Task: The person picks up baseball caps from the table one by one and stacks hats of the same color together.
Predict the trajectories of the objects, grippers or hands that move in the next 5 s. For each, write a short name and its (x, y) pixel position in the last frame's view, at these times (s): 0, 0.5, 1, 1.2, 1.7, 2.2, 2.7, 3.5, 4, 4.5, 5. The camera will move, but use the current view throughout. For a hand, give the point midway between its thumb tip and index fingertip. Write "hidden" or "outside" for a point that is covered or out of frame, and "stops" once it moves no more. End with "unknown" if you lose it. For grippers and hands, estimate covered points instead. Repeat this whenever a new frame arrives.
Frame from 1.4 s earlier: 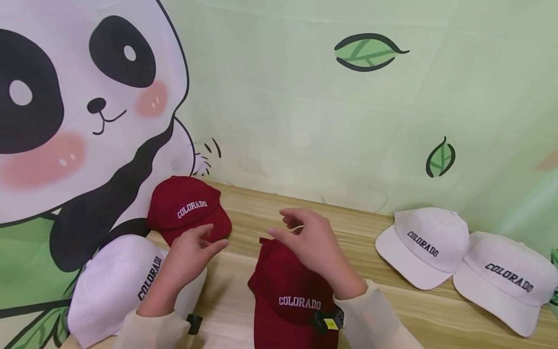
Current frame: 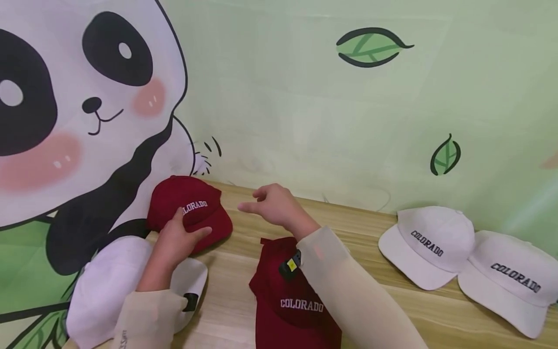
left hand: (197, 215) (192, 216) (191, 216) (190, 217) (190, 221) (189, 223) (187, 224) (187, 223) (184, 221) (181, 220) (189, 223)
right hand: (245, 200) (240, 198) (241, 196) (239, 197) (229, 203) (221, 212) (221, 217) (210, 223) (212, 217) (223, 212) (229, 212)

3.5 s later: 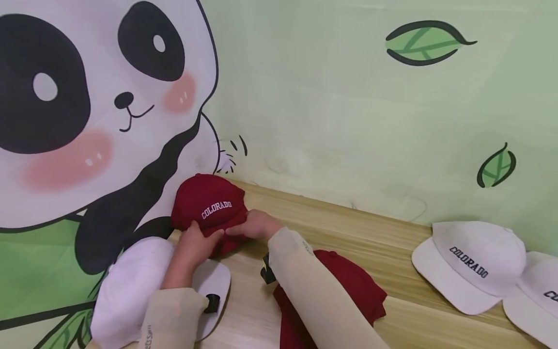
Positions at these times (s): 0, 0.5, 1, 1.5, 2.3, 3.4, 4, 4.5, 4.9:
red Colorado baseball cap: (213, 212) (215, 213) (222, 210) (226, 208) (238, 200) (255, 193) (273, 197) (293, 207) (308, 216)
left hand: (210, 223) (207, 221) (204, 220) (212, 223) (221, 215) (234, 210) (249, 213) (264, 220) (276, 228)
right hand: (233, 225) (236, 219) (247, 214) (253, 214) (263, 213) (283, 207) (299, 213) (316, 218) (331, 228)

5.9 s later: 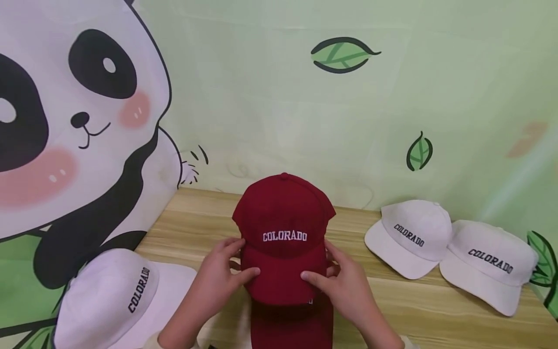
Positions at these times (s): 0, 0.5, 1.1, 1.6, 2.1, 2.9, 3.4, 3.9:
red Colorado baseball cap: (284, 238) (289, 249) (291, 264) (294, 275) (296, 284) (293, 292) (291, 294) (290, 296)
left hand: (253, 248) (256, 258) (259, 270) (263, 280) (263, 288) (262, 298) (260, 302) (258, 305)
right hand: (306, 248) (310, 259) (312, 274) (315, 287) (316, 298) (312, 307) (311, 310) (312, 312)

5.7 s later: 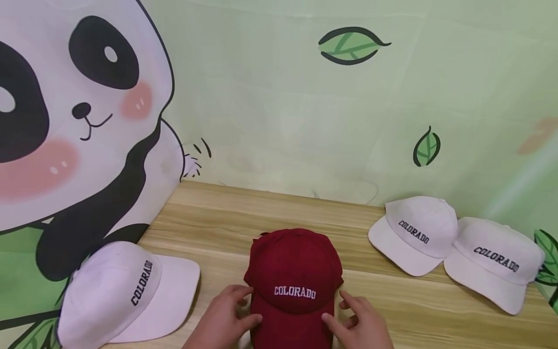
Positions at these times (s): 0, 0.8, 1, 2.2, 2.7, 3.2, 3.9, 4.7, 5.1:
left hand: (257, 293) (234, 284) (229, 285) (202, 289) (188, 293) (177, 300) (164, 310) (147, 318) (149, 320)
right hand: (322, 292) (296, 271) (284, 267) (235, 256) (212, 252) (197, 248) (186, 251) (175, 257) (176, 262)

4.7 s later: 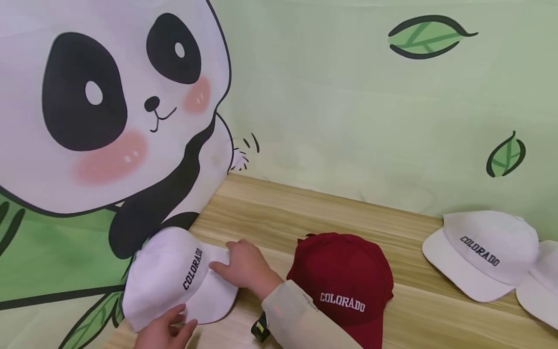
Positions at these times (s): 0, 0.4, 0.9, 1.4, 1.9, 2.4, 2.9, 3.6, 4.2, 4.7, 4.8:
white Colorado baseball cap: (178, 277) (178, 276) (184, 275) (191, 272) (204, 263) (205, 253) (218, 243) (235, 237) (260, 233) (281, 234) (286, 235)
left hand: (196, 302) (197, 304) (197, 303) (196, 304) (198, 285) (201, 278) (207, 267) (222, 259) (244, 254) (262, 253) (266, 253)
right hand: (222, 248) (222, 252) (226, 254) (233, 262) (240, 256) (242, 254) (257, 246) (278, 242) (302, 239) (324, 243) (328, 243)

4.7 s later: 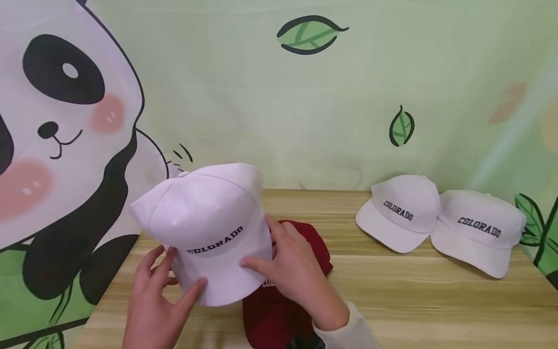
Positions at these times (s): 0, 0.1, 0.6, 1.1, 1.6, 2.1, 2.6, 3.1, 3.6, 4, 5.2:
white Colorado baseball cap: (207, 234) (211, 233) (237, 232) (259, 233) (281, 237) (298, 238) (319, 242) (339, 246) (352, 252) (363, 254) (377, 271)
left hand: (195, 257) (199, 256) (222, 252) (241, 253) (261, 255) (276, 256) (293, 259) (312, 267) (323, 270) (333, 270) (349, 285)
right hand: (253, 233) (257, 233) (277, 234) (296, 237) (315, 240) (331, 244) (347, 248) (366, 254) (376, 261) (386, 264) (399, 283)

